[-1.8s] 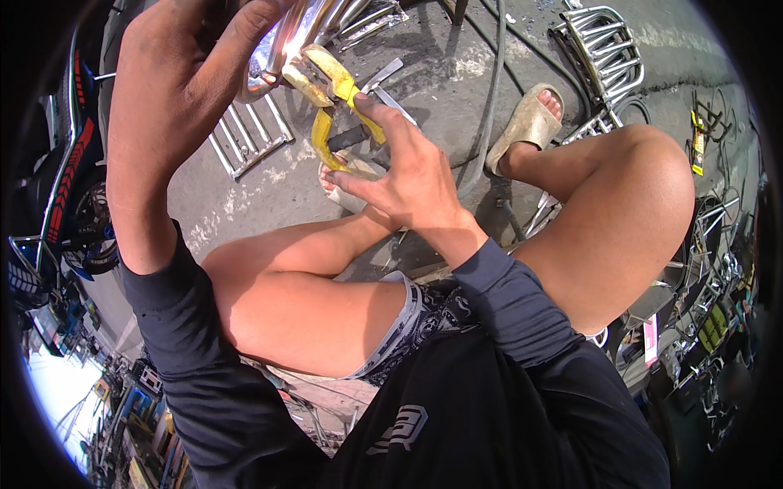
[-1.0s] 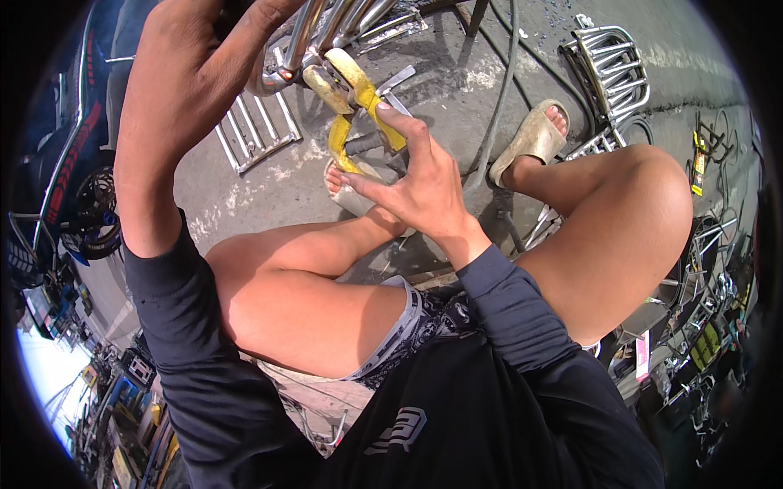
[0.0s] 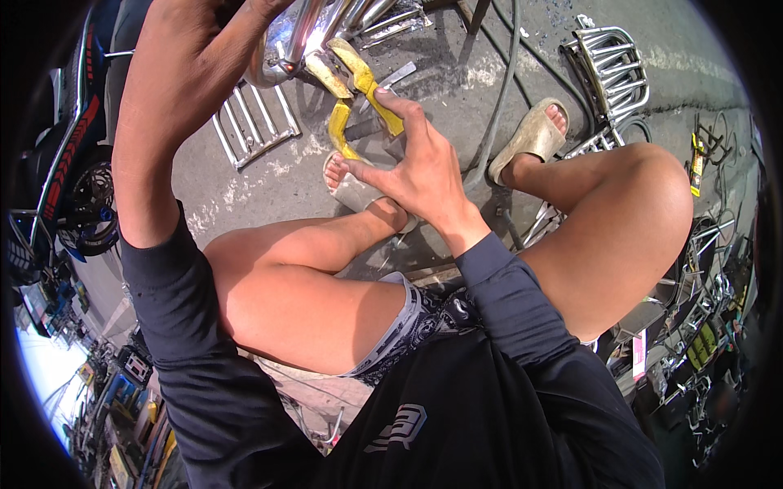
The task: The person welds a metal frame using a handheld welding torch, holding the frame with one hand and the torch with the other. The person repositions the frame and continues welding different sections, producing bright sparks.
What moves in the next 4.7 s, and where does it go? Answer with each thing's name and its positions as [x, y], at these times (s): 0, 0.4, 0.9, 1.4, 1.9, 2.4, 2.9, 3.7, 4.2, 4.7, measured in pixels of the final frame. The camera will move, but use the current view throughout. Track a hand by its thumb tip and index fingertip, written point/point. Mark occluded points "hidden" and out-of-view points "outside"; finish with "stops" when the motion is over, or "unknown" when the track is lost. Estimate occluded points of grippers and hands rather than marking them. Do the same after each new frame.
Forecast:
yellow electrode holder: [356, 98] [366, 99] [360, 99] [358, 98] [360, 97] [357, 96] [364, 94] [357, 96] [384, 83] [380, 80]
chrome tubular rack frame: [318, 27] [284, 31] [290, 27] [280, 30] [270, 23] [270, 25] [269, 22] [274, 18] [290, 11] outside
left hand: outside/[278, 3] outside/[248, 11] outside outside outside outside outside outside outside outside/[287, 3]
right hand: [348, 170]/[387, 96] [354, 167]/[398, 103] [349, 166]/[388, 101] [349, 166]/[389, 100] [345, 166]/[388, 100] [347, 165]/[387, 97] [349, 164]/[391, 99] [345, 162]/[385, 95] [360, 147]/[412, 89] [359, 145]/[409, 85]

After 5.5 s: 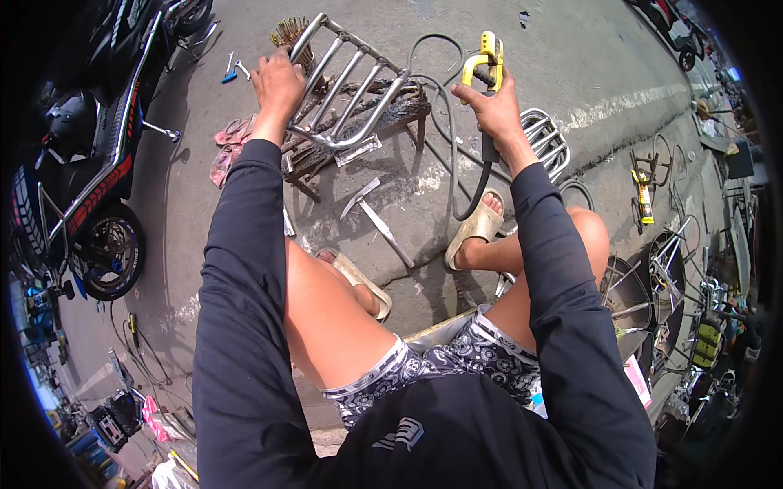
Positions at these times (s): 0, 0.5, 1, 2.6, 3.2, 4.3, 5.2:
yellow electrode holder: [487, 71] [547, 75] [504, 59] [438, 76] [439, 77] [444, 77] [535, 64]
chrome tubular rack frame: [343, 83] [373, 85] [373, 85] [373, 85] [373, 85] [373, 85] [352, 83]
long thin welding rod: hidden hidden hidden [285, 116] [379, 56] [371, 46] [489, 3]
left hand: [297, 66]/[285, 50] [290, 47]/[273, 55] [286, 44]/[274, 53] [375, 58]/[363, 56] [355, 68]/[361, 54] [356, 58]/[367, 44] [328, 39]/[307, 42]
right hand: [454, 87]/[500, 68] [519, 78]/[523, 76] [482, 102]/[522, 55] [444, 128]/[468, 70] [443, 110]/[438, 116] [440, 112]/[435, 106] [507, 79]/[537, 77]

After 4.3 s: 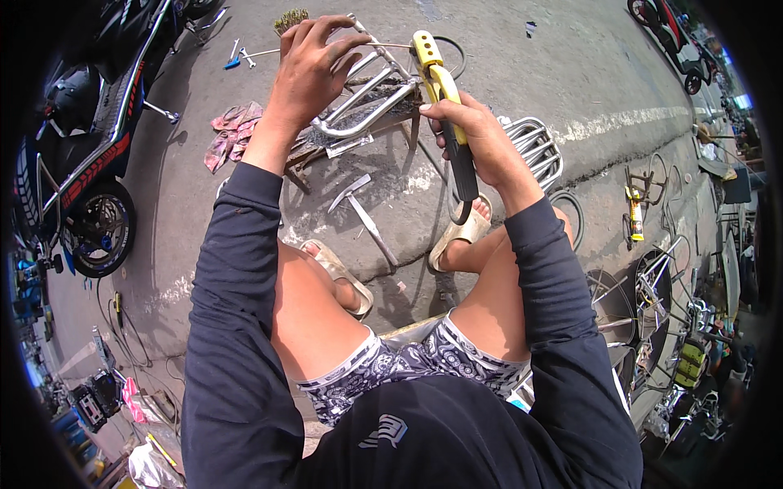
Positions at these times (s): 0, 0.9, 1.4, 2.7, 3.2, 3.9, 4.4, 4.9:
yellow electrode holder: [436, 78] [529, 71] [491, 112] [441, 156] [491, 132] [463, 128] [495, 117] [429, 132]
chrome tubular rack frame: [365, 83] [349, 79] [339, 116] [323, 122] [331, 123] [335, 112] stops
long thin welding rod: [367, 44] [487, 8] [431, 73] [396, 113] [434, 102] [418, 100] [438, 87] [394, 92]
left hand: [353, 55]/[364, 41] [330, 34]/[310, 36] [328, 91]/[304, 89] [285, 91]/[269, 97] [302, 87]/[288, 91] [301, 80]/[286, 85] stops
right hand: [428, 112]/[426, 106] [497, 83]/[531, 85] [463, 165]/[508, 110] [433, 208]/[453, 147] [467, 150]/[502, 127] [440, 163]/[481, 112] [463, 137]/[510, 108] [413, 178]/[443, 121]

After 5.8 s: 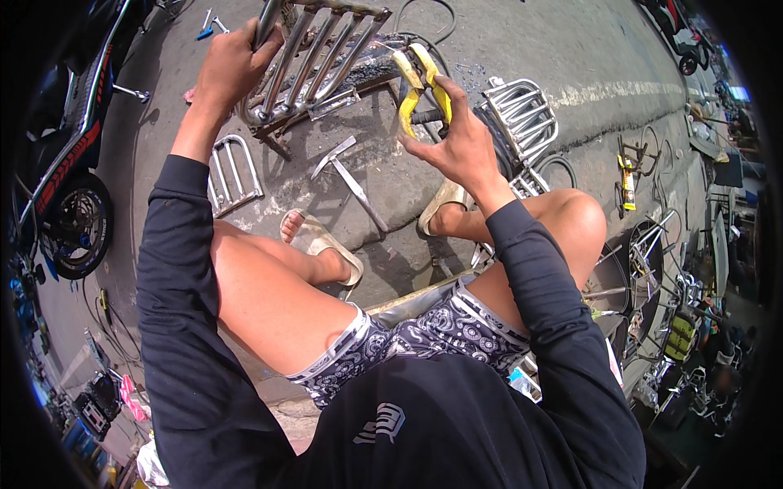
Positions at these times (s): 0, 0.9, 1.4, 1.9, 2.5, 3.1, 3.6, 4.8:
yellow electrode holder: [423, 88] [422, 92] [439, 96] [403, 184] [374, 178] [367, 175] [377, 172] [381, 169]
chrome tubular rack frame: [316, 59] [315, 60] [320, 60] [314, 87] [315, 93] [309, 95] [307, 94] [302, 95]
long thin welding rod: [385, 46] [387, 51] [393, 50] [346, 117] [334, 120] [330, 121] [337, 115] [334, 112]
left hand: [281, 29]/[261, 39] [282, 32]/[268, 34] [295, 26]/[274, 33] [314, 35]/[301, 41] [307, 41]/[293, 61] [304, 40]/[292, 64] [301, 37]/[287, 61] [295, 37]/[279, 61]
right hand: [407, 140]/[439, 79] [406, 144]/[438, 80] [413, 152]/[459, 85] [381, 245]/[426, 175] [360, 237]/[392, 160] [355, 241]/[391, 165] [358, 237]/[400, 159] [356, 233]/[401, 157]

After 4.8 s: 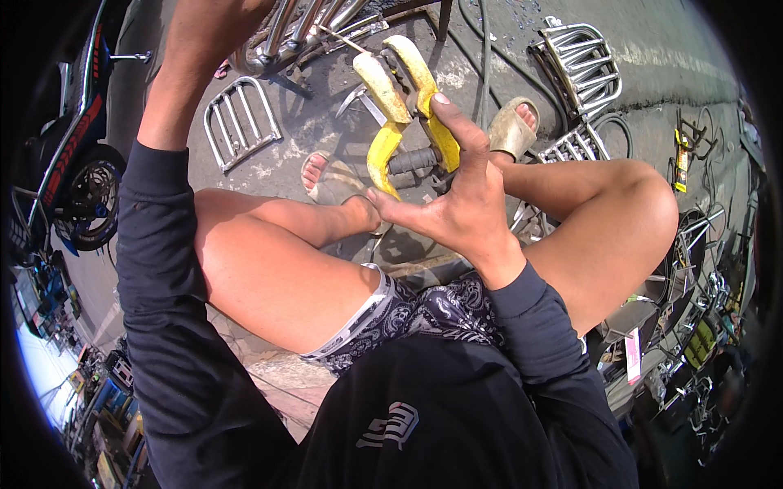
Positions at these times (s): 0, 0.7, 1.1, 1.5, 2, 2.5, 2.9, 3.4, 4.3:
chrome tubular rack frame: [300, 24] [298, 26] [295, 27] [292, 24] [290, 26] [288, 25] [281, 24] stops

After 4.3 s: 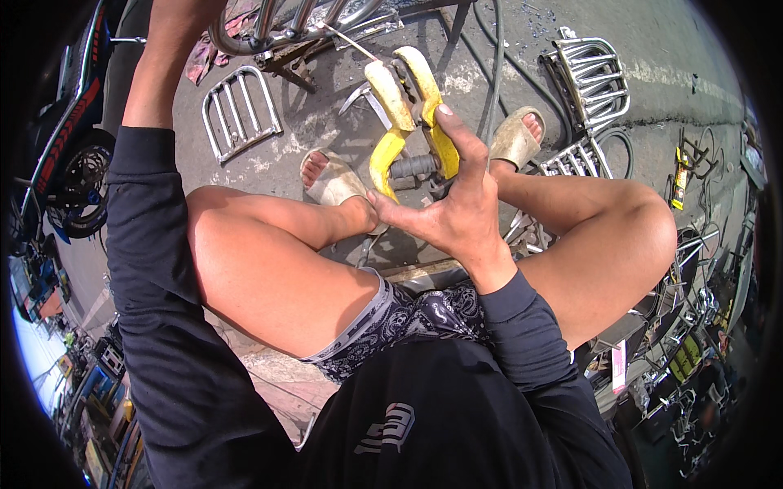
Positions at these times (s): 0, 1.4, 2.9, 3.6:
yellow electrode holder: [416, 122] [425, 121] [694, 140] [659, 157]
chrome tubular rack frame: [291, 18] [293, 15] outside outside
long thin welding rod: [352, 43] [356, 37] hidden [611, 1]
left hand: outside outside outside [292, 4]/[281, 17]
right hand: [377, 199]/[444, 111] [382, 194]/[454, 107] [609, 170]/[715, 135] [570, 212]/[689, 167]

